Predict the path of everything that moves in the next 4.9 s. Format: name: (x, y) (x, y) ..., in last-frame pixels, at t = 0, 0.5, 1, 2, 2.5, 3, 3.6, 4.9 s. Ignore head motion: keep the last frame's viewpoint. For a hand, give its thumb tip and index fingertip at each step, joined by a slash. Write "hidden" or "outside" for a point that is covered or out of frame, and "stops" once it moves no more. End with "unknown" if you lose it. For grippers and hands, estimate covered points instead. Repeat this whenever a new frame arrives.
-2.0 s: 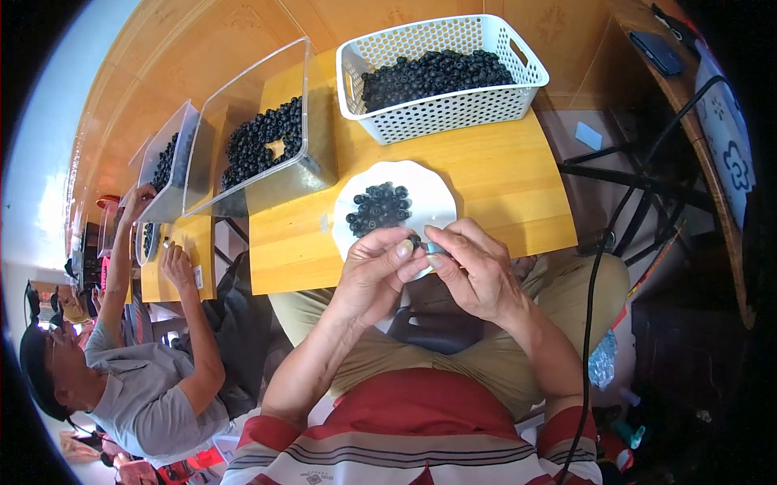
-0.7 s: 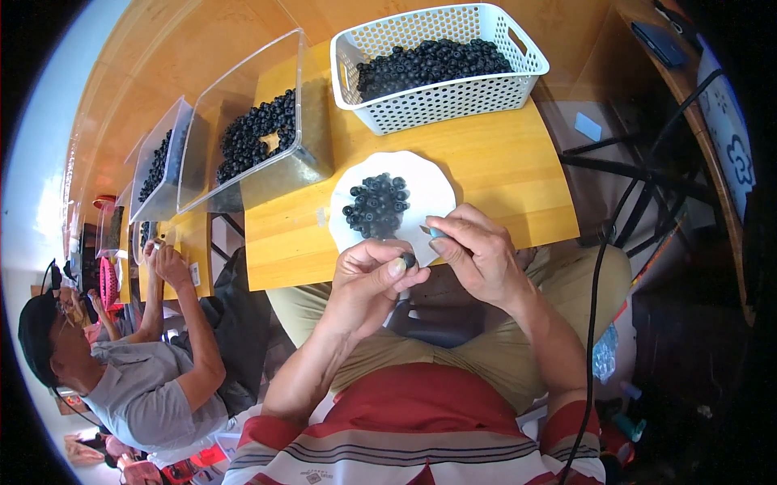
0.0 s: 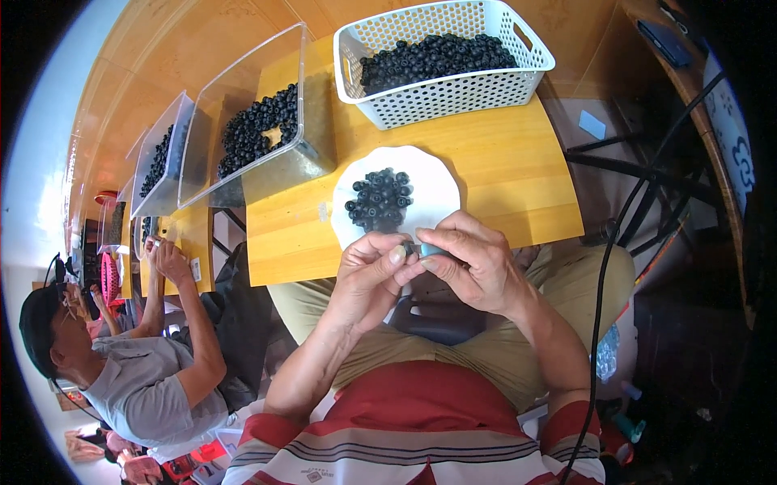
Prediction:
small knife with teal and black handle: (429, 250) (425, 253) (427, 251) (485, 190) (474, 195) (473, 197) (471, 199) (467, 200)
left hand: (393, 251)/(397, 242) (391, 254)/(397, 243) (395, 256)/(398, 247) (427, 139)/(428, 126) (403, 208)/(408, 194) (410, 210)/(416, 201) (410, 215)/(420, 202) (402, 228)/(411, 211)
right hand: (426, 262)/(422, 233) (423, 266)/(419, 237) (426, 263)/(420, 237) (484, 198)/(481, 183) (473, 204)/(471, 187) (471, 206)/(469, 189) (469, 207)/(466, 191) (466, 209)/(464, 192)

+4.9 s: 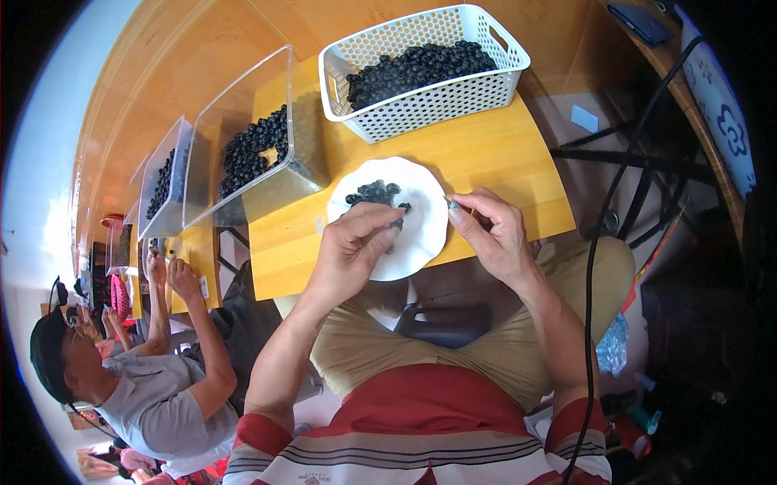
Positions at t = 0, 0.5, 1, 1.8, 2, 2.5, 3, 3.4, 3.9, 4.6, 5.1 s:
small knife with teal and black handle: (453, 205) (448, 210) (432, 234) (419, 253) (418, 252) (414, 257) (413, 261) (417, 250) (415, 256) (427, 261) (439, 238)
small black bead: (396, 224) (387, 231) (395, 231) (403, 245) (402, 246) (397, 252) (393, 254) (396, 257) (402, 258) (411, 258) hidden
left hand: (393, 237)/(400, 220) (376, 234)/(379, 219) (379, 238)/(383, 223) (388, 249)/(394, 237) (389, 250)/(394, 237) (383, 254)/(390, 245) (377, 257)/(385, 250) (382, 259)/(391, 251) (389, 258)/(397, 251) (394, 261)/(402, 257) (403, 91)/(394, 89)
right hand: (452, 213)/(450, 197) (446, 219)/(443, 205) (431, 245)/(428, 225) (419, 267)/(418, 243) (418, 265)/(418, 242) (415, 269)/(413, 245) (412, 273)/(409, 246) (417, 264)/(415, 239) (415, 267)/(413, 241) (412, 270)/(435, 263) (430, 245)/(435, 230)

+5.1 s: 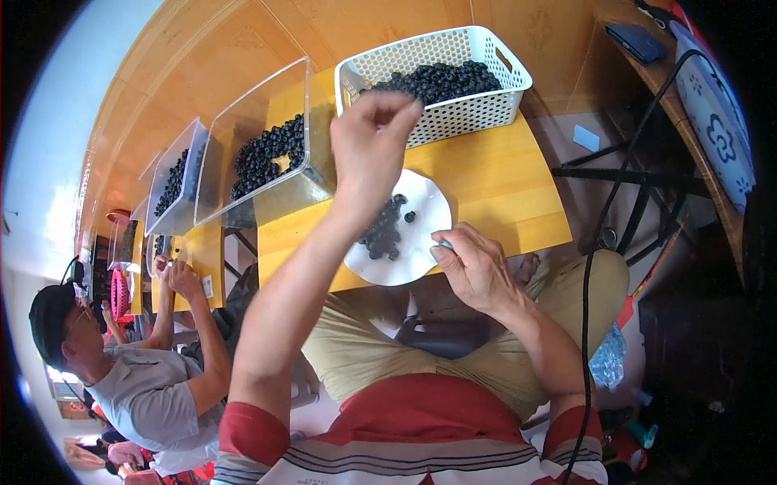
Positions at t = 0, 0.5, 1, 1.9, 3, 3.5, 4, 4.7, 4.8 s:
small knife with teal and black handle: (443, 245) (463, 231) (458, 232) (455, 230) (424, 257) (424, 258) (423, 261) (421, 258) (417, 269)
small black bead: (410, 217) (411, 216) (418, 230) (400, 235) (408, 251) (410, 251) (410, 257) (396, 268) (398, 268)
left hand: (415, 106)/(406, 104) (406, 224)/(409, 210) (408, 238)/(419, 225) (384, 227)/(399, 231) (395, 253)/(401, 242) (396, 254)/(404, 245) (394, 256)/(403, 249) (385, 268)/(394, 264) (384, 268)/(394, 263)
right hand: (434, 251)/(439, 238) (452, 236)/(457, 228) (449, 237)/(451, 231) (447, 233)/(445, 234) (423, 266)/(421, 242) (420, 271)/(422, 247) (420, 274)/(421, 250) (423, 265)/(419, 246) (417, 279)/(413, 257)

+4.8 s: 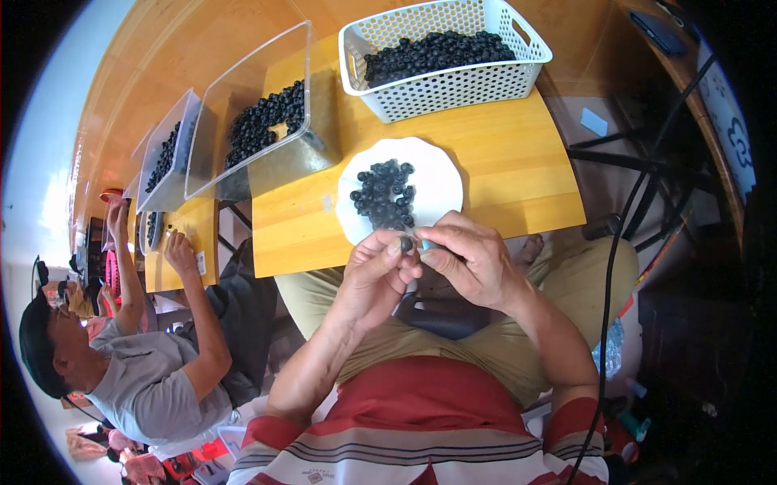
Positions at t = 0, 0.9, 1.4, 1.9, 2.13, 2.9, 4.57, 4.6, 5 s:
small knife with teal and black handle: (426, 245) (424, 245) (433, 248) (438, 251) (437, 250) (453, 233) (474, 214) stops
small black bead: (406, 244) (412, 246) (419, 247) (422, 248) (422, 249) hidden hidden hidden hidden
left hand: (389, 243)/(400, 237) (395, 246)/(406, 241) (402, 250)/(410, 243) (404, 252)/(413, 247) (406, 252)/(414, 248) (434, 57)/(427, 57) (411, 204)/(423, 192) (411, 204)/(423, 190) (416, 208)/(418, 198)
right hand: (425, 256)/(421, 232) (424, 256)/(422, 232) (422, 259)/(439, 244) (421, 261)/(445, 254) (423, 264)/(443, 252) (437, 244)/(448, 235) (458, 217)/(464, 218) stops

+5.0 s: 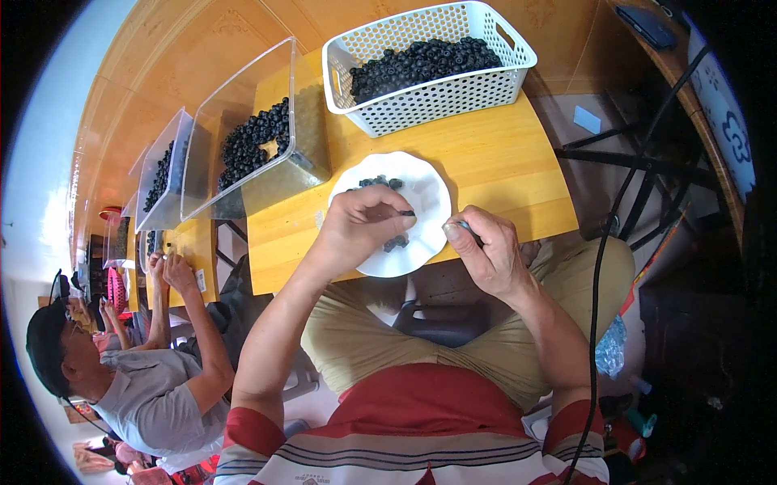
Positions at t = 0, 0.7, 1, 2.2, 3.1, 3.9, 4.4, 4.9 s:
small knife with teal and black handle: (464, 224) (428, 243) (426, 249) (423, 257) (424, 250) (425, 250) (427, 260) (450, 241)
small black bead: (407, 215) (402, 236) (408, 238) (408, 248) (406, 256) (415, 254) (415, 252) (429, 187)
left hand: (406, 223)/(408, 213) (387, 236)/(393, 225) (391, 240)/(399, 230) (388, 245)/(400, 241) (386, 250)/(400, 248) (395, 251)/(406, 250) (398, 252)/(408, 253) (415, 185)/(416, 185)
right hand: (448, 227)/(451, 226) (425, 258)/(429, 234) (421, 263)/(427, 238) (420, 271)/(423, 245) (419, 268)/(422, 242) (415, 268)/(422, 239) (415, 267)/(439, 259) (431, 249)/(456, 246)

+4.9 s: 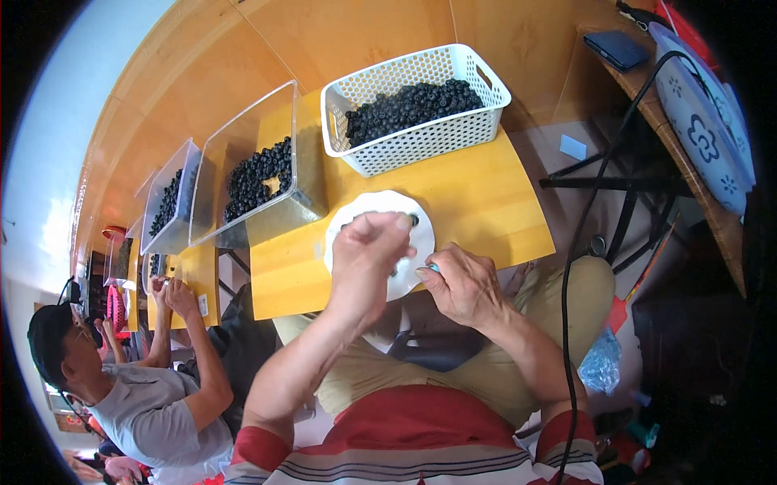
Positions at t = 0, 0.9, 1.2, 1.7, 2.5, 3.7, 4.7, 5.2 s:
small knife with teal and black handle: (433, 267) (455, 245) (454, 246) (451, 244) (425, 255) (412, 272) stops
small black bead: (386, 218) (387, 218) (390, 220) (396, 226) (389, 246) (397, 264) stops
left hand: (400, 217)/(401, 217) (383, 227)/(385, 215) (381, 226)/(383, 217) (388, 235)/(398, 222) (379, 248)/(384, 240) (383, 270)/(391, 257) stops
right hand: (416, 274)/(439, 271) (439, 247)/(453, 247) (438, 247)/(451, 248) (436, 247)/(447, 246) (424, 263)/(419, 238) (408, 285)/(409, 260) (405, 288)/(406, 260) (404, 289)/(404, 263)

